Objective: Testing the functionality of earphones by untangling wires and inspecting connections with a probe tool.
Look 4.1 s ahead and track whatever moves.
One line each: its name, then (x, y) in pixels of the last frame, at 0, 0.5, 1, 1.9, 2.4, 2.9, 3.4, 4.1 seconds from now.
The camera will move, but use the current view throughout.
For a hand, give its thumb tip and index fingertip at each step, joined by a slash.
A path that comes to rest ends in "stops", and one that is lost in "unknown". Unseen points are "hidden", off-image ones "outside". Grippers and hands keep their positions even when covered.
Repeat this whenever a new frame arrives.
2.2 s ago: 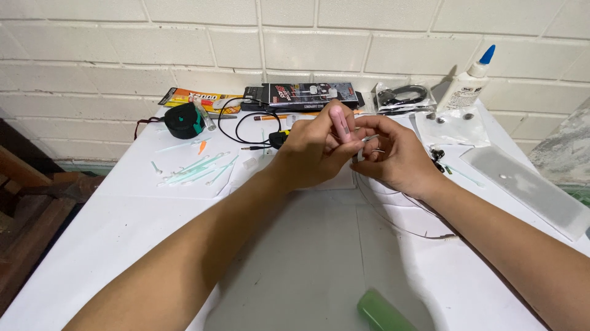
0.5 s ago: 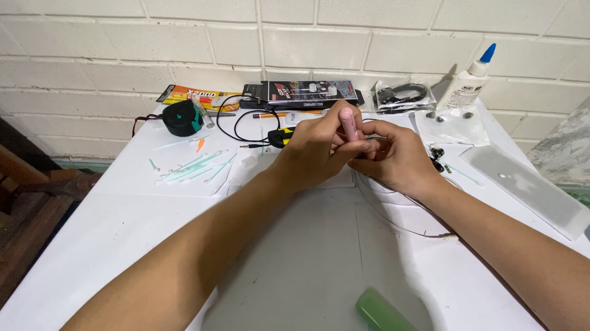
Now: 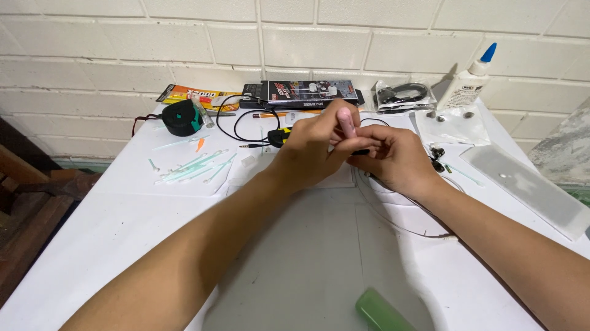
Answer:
pink pen-shaped probe tool: (348, 125) (337, 115) (336, 116) (335, 119) (338, 119) (338, 125) (338, 128) (335, 122)
black wired earphones: (361, 153) (354, 145) (354, 142) (347, 155) (344, 159) (346, 159) (343, 163) (349, 166)
left hand: (366, 139)/(354, 130) (355, 126)/(344, 118) (355, 130)/(341, 124) (352, 135)/(340, 125) (356, 136)/(342, 128) (353, 144)/(343, 132) (355, 147)/(347, 137) (357, 140)/(346, 129)
right hand: (351, 161)/(348, 140) (358, 144)/(355, 121) (359, 142)/(354, 120) (351, 164)/(346, 140) (351, 162)/(347, 128) (356, 153)/(348, 126) (356, 158)/(346, 127) (356, 170)/(347, 138)

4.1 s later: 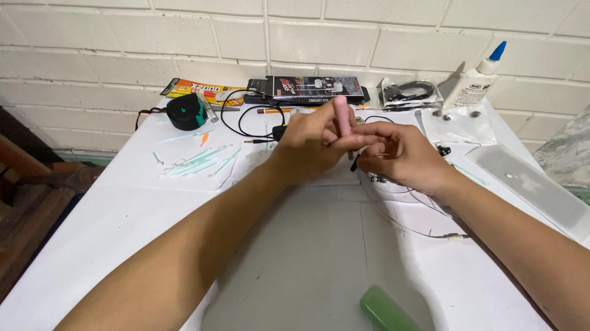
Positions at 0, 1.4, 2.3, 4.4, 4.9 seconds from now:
pink pen-shaped probe tool: (343, 119) (347, 124) (358, 132) stops
black wired earphones: (355, 164) (354, 161) (381, 154) (365, 172) (363, 172)
left hand: (365, 136)/(354, 126) (368, 142)/(358, 129) (376, 150)/(359, 146) (340, 262)/(370, 220) (368, 148)/(367, 116)
right hand: (362, 167)/(354, 135) (355, 176)/(351, 135) (355, 171)/(355, 157) (365, 160)/(360, 157) (365, 163)/(362, 161)

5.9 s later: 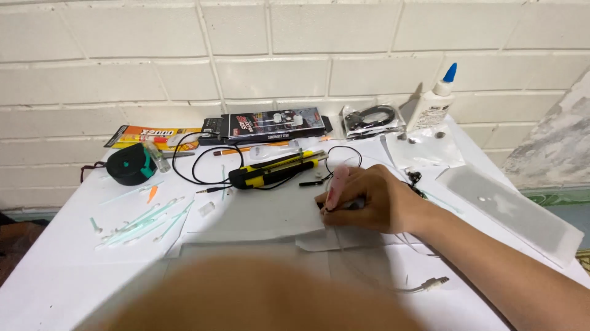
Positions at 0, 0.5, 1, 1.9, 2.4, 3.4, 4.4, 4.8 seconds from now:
pink pen-shaped probe tool: (336, 188) (337, 182) (335, 178) (332, 171) (320, 153) (302, 198) (309, 214) (307, 223)
black wired earphones: (324, 206) (330, 218) (330, 216) (330, 213) (329, 212) (354, 177) (347, 171) (349, 171)
right hand: (324, 220)/(335, 220) (328, 215)/(329, 216) (322, 213)/(327, 211) (324, 230)/(333, 190) (325, 234)/(331, 189) (351, 163)/(340, 162) (352, 162)/(347, 160) (353, 162)/(349, 161)

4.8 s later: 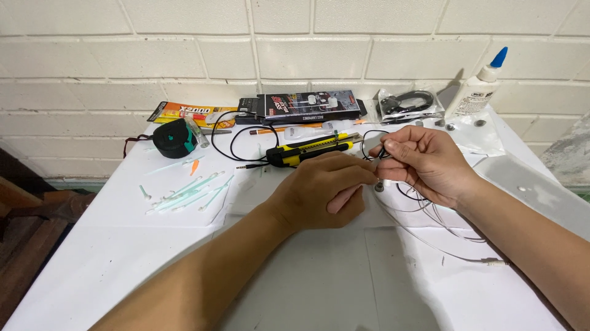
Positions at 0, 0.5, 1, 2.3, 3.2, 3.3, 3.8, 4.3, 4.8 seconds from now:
pink pen-shaped probe tool: (343, 198) (345, 200) (344, 197) (345, 174) (338, 176) (335, 174) (328, 154) (316, 141) (323, 148)
black wired earphones: (382, 153) (380, 155) (379, 157) (382, 153) (380, 153) (380, 154) (371, 158) (368, 157) (367, 155)
left hand: (364, 192)/(378, 181) (367, 192)/(378, 182) (368, 189)/(378, 177) (365, 170)/(370, 160) (354, 177)/(362, 164) (350, 172)/(359, 161) (356, 154)/(358, 154) (339, 131)/(340, 138) (345, 145)/(347, 137)
right hand: (387, 143)/(382, 143) (387, 144)/(381, 144) (385, 147)/(378, 147) (381, 164)/(378, 146) (380, 158)/(374, 140) (381, 155)/(374, 143) (378, 158)/(368, 148) stops

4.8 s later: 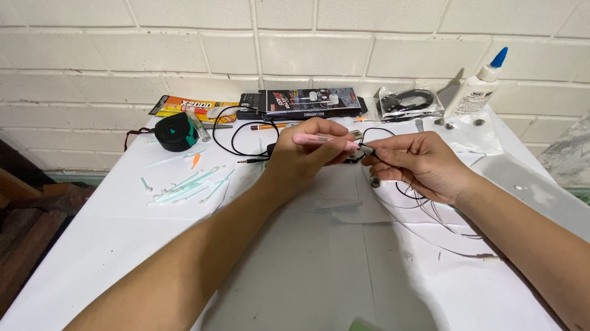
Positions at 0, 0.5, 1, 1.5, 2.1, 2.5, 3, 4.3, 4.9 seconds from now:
pink pen-shaped probe tool: (324, 142) (328, 148) (326, 146) (321, 142) (304, 135) (321, 144) stops
left hand: (347, 140)/(348, 132) (354, 149)/(353, 136) (351, 150)/(347, 136) (342, 146)/(340, 134) (325, 130)/(323, 122) (342, 152)/(347, 140) (348, 153)/(354, 146) (336, 144)/(340, 138) (341, 142)/(345, 132)
right hand: (377, 152)/(366, 146) (374, 154)/(368, 151) (376, 151)/(371, 152) (377, 149)/(371, 151) (380, 147)/(374, 148) (378, 150)/(371, 149) (380, 154)/(373, 147) (382, 146)/(377, 143) (383, 147)/(378, 141)

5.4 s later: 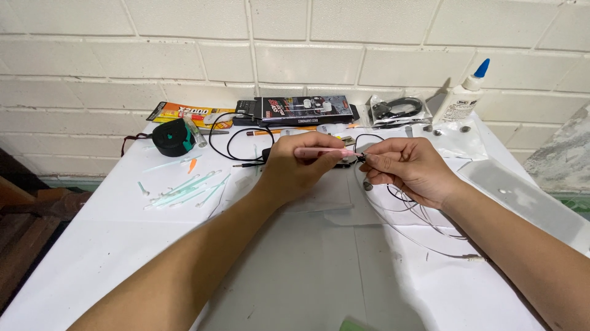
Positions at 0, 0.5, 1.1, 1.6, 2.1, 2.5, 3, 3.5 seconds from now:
pink pen-shaped probe tool: (322, 153) (326, 161) (319, 157) (328, 177) (325, 176) (326, 176) (307, 169) (318, 190)
black wired earphones: (363, 158) (361, 166) (363, 159) (362, 162) (354, 163) (356, 162) (362, 159) (388, 169)
left hand: (340, 152)/(345, 145) (345, 163)/(351, 152) (329, 159)/(347, 151) (344, 162)/(352, 158) (338, 156)/(341, 162) (335, 156)/(343, 164) (312, 145)/(325, 157) (308, 172)/(333, 172)
right hand: (371, 158)/(364, 154) (363, 165)/(359, 160) (372, 157)/(358, 150) (368, 164)/(356, 141) (366, 162)/(356, 139) (366, 163)/(356, 137) (373, 160)/(364, 138) (407, 168)/(399, 164)

